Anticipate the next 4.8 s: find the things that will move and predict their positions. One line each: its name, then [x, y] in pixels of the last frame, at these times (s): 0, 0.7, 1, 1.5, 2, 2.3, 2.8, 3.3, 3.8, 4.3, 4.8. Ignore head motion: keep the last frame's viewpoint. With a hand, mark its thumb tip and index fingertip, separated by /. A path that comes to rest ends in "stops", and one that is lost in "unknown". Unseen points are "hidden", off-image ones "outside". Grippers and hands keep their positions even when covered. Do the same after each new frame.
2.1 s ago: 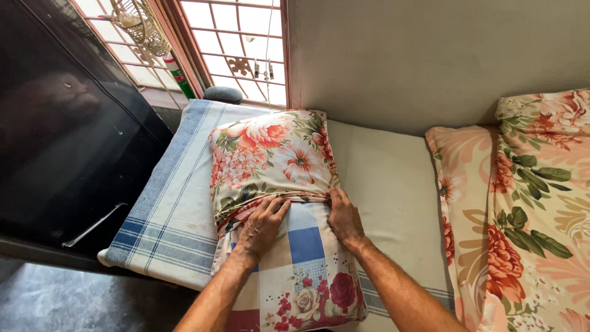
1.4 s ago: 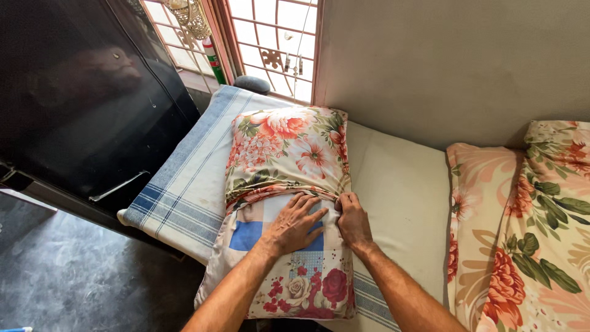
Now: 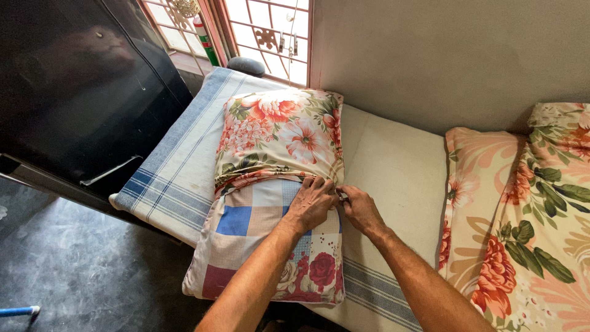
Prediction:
checkered pillow with rose print: [272, 236] [272, 234] [270, 235] [271, 237] [269, 238] [273, 239] [268, 242] [263, 239] [259, 241] [258, 243] [254, 243]
left hand: [330, 205]/[334, 205] [329, 201]/[335, 198] [325, 201]/[329, 199] [325, 207]/[329, 204] [312, 210]/[316, 189] [270, 194]/[280, 180] [220, 202]/[236, 184] [229, 194]/[219, 184] [223, 191]/[229, 186] [232, 200]/[225, 180] [217, 186]/[229, 176]
right hand: [341, 201]/[337, 188] [338, 195]/[333, 181] [332, 188]/[331, 173] [334, 172]/[331, 161] [337, 178]/[333, 167] [329, 176]/[328, 163] [280, 190]/[299, 166] [247, 204]/[265, 169] [246, 204]/[259, 170] stops

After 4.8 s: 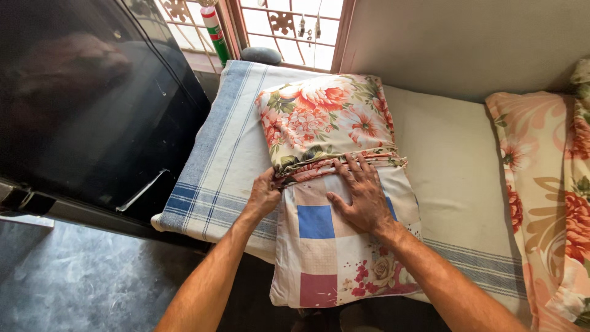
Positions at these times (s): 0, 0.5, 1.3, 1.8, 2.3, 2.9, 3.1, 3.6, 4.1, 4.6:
peach floral pillowcase: [327, 125] [329, 123] [328, 119] [330, 117] [330, 117] [331, 117] [330, 116] [330, 116] [333, 115] [337, 118]
left hand: [276, 185]/[287, 173] [278, 174]/[278, 172] [281, 168]/[289, 162] [288, 172]/[296, 153] [324, 179]/[323, 156] [325, 186]/[321, 155] [324, 187]/[319, 154] [323, 186]/[318, 155] [324, 184]/[318, 155] [335, 183]/[319, 156]
right hand: [329, 196]/[336, 160] [330, 195]/[337, 160] [330, 195]/[341, 162] [328, 192]/[337, 154] [328, 191]/[337, 154] [332, 185]/[345, 153] [341, 188]/[352, 155] [346, 187]/[361, 156] stops

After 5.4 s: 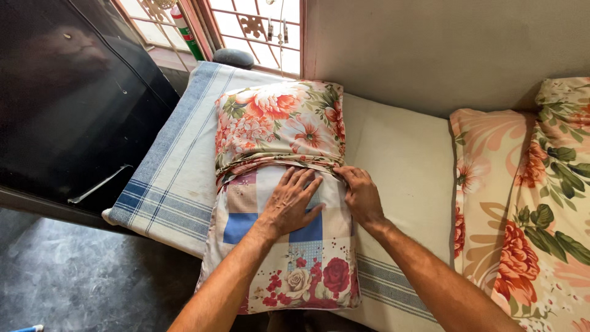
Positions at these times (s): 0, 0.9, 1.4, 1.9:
left hand: [322, 206]/[319, 176] [337, 206]/[341, 190] [343, 201]/[343, 191] [335, 194]/[335, 193]
right hand: [350, 183]/[336, 167] [341, 180]/[340, 168] [342, 177]/[339, 167] [336, 170]/[340, 162]

